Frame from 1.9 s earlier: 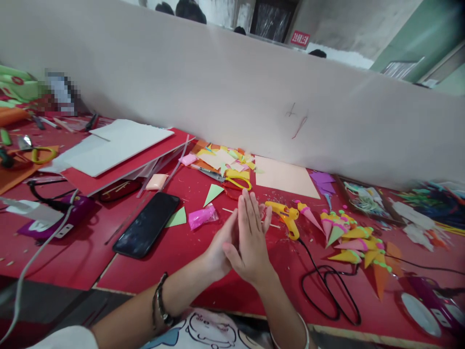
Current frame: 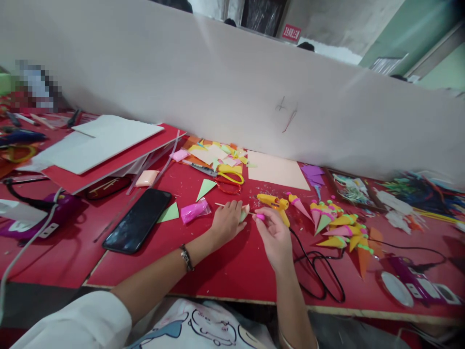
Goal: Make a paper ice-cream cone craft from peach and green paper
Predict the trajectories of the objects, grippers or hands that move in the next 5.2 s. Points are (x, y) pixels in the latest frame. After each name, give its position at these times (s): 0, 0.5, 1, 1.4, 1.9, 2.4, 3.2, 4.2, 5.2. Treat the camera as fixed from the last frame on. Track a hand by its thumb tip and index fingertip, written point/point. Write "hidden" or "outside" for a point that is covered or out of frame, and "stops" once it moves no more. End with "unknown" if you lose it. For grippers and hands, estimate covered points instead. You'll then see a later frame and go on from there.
green paper cone with peach top: (243, 214) (239, 221) (233, 227) (231, 229) (229, 228) (229, 225) (226, 231) stops
bag of bright pink clay: (195, 211) (195, 211) (195, 211) (195, 211) (195, 211) (195, 211) (201, 208) (213, 231) (183, 220)
pink clay ball: (260, 217) (257, 210) (256, 213) (252, 215) (249, 215) (247, 213) (239, 214) stops
left hand: (246, 220)/(244, 206) (237, 229)/(244, 214) (237, 238)/(244, 221) (236, 238)/(242, 224) (236, 237)/(243, 223) (236, 234)/(242, 219) (210, 215)/(203, 200) (227, 247)/(219, 222) (219, 226)/(219, 205)
right hand: (259, 219)/(257, 212) (259, 215)/(257, 206) (260, 217)/(257, 207) (256, 220)/(251, 211) (253, 222)/(248, 210) (252, 223)/(248, 204) (238, 227)/(243, 211) (225, 227)/(220, 225) (249, 217)/(248, 219)

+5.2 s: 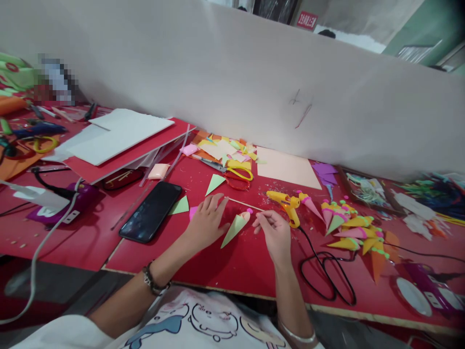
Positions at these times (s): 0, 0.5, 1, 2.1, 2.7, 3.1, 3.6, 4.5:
green paper cone with peach top: (237, 226) (243, 217) (240, 220) (233, 212) (233, 213) (234, 215) (235, 215) (206, 193)
bag of bright pink clay: (194, 213) (203, 211) (203, 211) (203, 211) (203, 211) (203, 211) (203, 211) (210, 212)
pink clay ball: (249, 210) (251, 211) (251, 204) (240, 197) (240, 197) (241, 199) (242, 200) (212, 174)
left hand: (228, 221)/(229, 200) (243, 224)/(244, 212) (250, 227)/(247, 215) (242, 226)/(238, 223) (244, 229)/(240, 223) (244, 232)/(242, 225) (248, 231)/(247, 220) (217, 200)/(213, 205)
right hand: (260, 214)/(258, 215) (263, 214)/(260, 211) (260, 213)/(259, 209) (244, 215)/(239, 213) (243, 216)/(241, 211) (243, 217)/(241, 217) (244, 218)/(241, 217) (235, 212)/(230, 208)

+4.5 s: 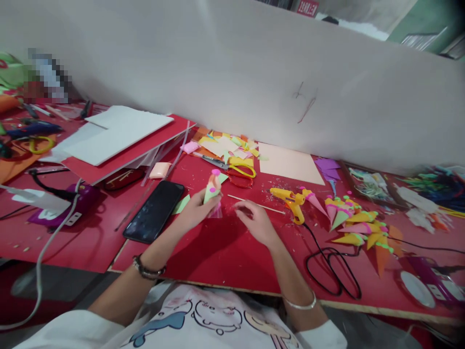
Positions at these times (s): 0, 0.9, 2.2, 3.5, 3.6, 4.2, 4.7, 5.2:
green paper cone with peach top: (211, 192) (203, 191) (213, 187) (226, 191) (227, 193) (239, 202) (237, 205) (236, 200)
bag of bright pink clay: (214, 211) (208, 214) (215, 212) (190, 209) stops
pink clay ball: (216, 173) (206, 175) (216, 172) (229, 172) (230, 173) (242, 184) (236, 185) (234, 180)
left hand: (221, 199)/(217, 204) (210, 195)/(205, 203) (220, 193)/(214, 202) (235, 196)/(231, 205) (235, 196)/(230, 207) (242, 207)/(242, 218) (243, 211)/(242, 221) (242, 206)/(241, 214)
right hand: (240, 210)/(234, 207) (216, 207)/(212, 203) (256, 185)/(250, 181) (244, 200)/(240, 198) (246, 198)/(241, 195) (251, 200)/(247, 195) (248, 201)/(245, 196) (252, 199)/(250, 194)

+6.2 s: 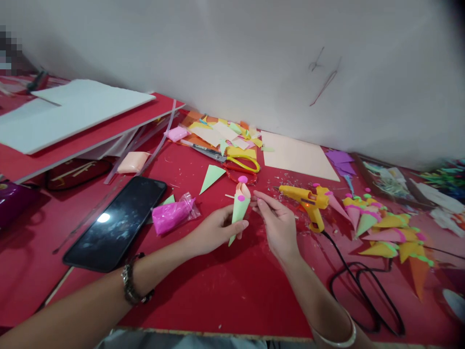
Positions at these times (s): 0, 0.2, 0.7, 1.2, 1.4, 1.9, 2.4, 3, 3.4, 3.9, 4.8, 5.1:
green paper cone with peach top: (240, 207) (239, 206) (240, 207) (242, 211) (243, 213) (242, 216) (239, 217) (238, 216) (220, 208) (183, 197) (224, 195) (225, 197)
bag of bright pink clay: (174, 214) (174, 214) (174, 214) (174, 214) (174, 214) (174, 214) (174, 214) (174, 214) (174, 214) (193, 216) (221, 225) (223, 225)
pink clay ball: (243, 179) (237, 179) (237, 181) (240, 183) (242, 186) (240, 186) (242, 189) (241, 189) (216, 173) (190, 169) (233, 173) (234, 174)
left hand: (251, 223)/(249, 223) (250, 224)/(249, 221) (252, 229)/(247, 229) (253, 234)/(249, 234) (254, 238)/(250, 237) (255, 239)/(249, 239) (251, 231)/(251, 224) (247, 232)/(243, 233) (235, 223)/(231, 223) (198, 210)/(195, 210) (231, 208)/(231, 210) (232, 211)/(232, 213)
right hand: (261, 200)/(256, 193) (260, 201)/(255, 199) (263, 202)/(262, 200) (258, 207)/(255, 203) (254, 210)/(250, 207) (252, 209)/(249, 204) (248, 213)/(246, 212) (249, 214)/(245, 213) (263, 205)/(252, 208) (246, 215)/(237, 214) (238, 223)/(233, 216) (236, 222)/(232, 218)

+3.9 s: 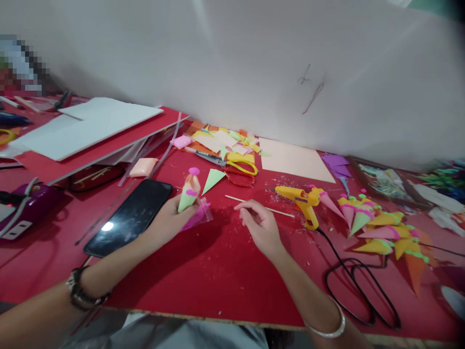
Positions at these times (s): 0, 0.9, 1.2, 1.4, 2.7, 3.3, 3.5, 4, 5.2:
green paper cone with peach top: (188, 196) (224, 194) (225, 196) (226, 197) (225, 198) (224, 197) (224, 197) (225, 197) (223, 203)
bag of bright pink clay: (196, 215) (222, 224) (224, 223) (224, 225) (225, 224) (225, 224) (225, 224) (225, 224) (212, 217)
pink clay ball: (194, 172) (232, 175) (233, 176) (233, 177) (233, 177) (232, 176) (232, 176) (231, 176) (220, 174)
left hand: (201, 207)/(198, 208) (231, 206)/(231, 208) (231, 208)/(232, 210) (230, 210)/(232, 213) (232, 210)/(233, 213) (232, 209)/(232, 213) (231, 209)/(232, 213) (233, 209)/(234, 212) (240, 213)/(232, 226)
right hand: (244, 211)/(236, 211) (237, 220)/(233, 213) (236, 219)/(231, 216) (233, 223)/(230, 219) (250, 202)/(244, 201) (249, 202)/(245, 198) (246, 205)/(244, 199) (249, 202)/(248, 202) (251, 203)/(250, 198)

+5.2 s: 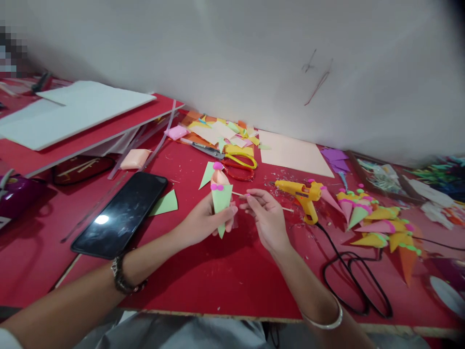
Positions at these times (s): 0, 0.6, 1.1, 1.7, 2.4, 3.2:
green paper cone with peach top: (221, 198) (232, 214) (233, 214) (233, 215) (210, 187) (209, 186)
bag of bright pink clay: (230, 221) (230, 221) (230, 221) (230, 221) (225, 213) (221, 214)
pink clay ball: (218, 167) (232, 183) (233, 182) (232, 184) (201, 159) (201, 160)
left hand: (239, 208)/(231, 222) (249, 224)/(244, 228) (248, 225)/(243, 228) (247, 228)/(242, 238) (226, 193)/(220, 203) (225, 190)/(221, 198)
right hand: (250, 197)/(249, 192) (245, 203)/(241, 200) (243, 203)/(239, 201) (242, 203)/(242, 198) (240, 211)/(239, 208) (235, 217)/(230, 209)

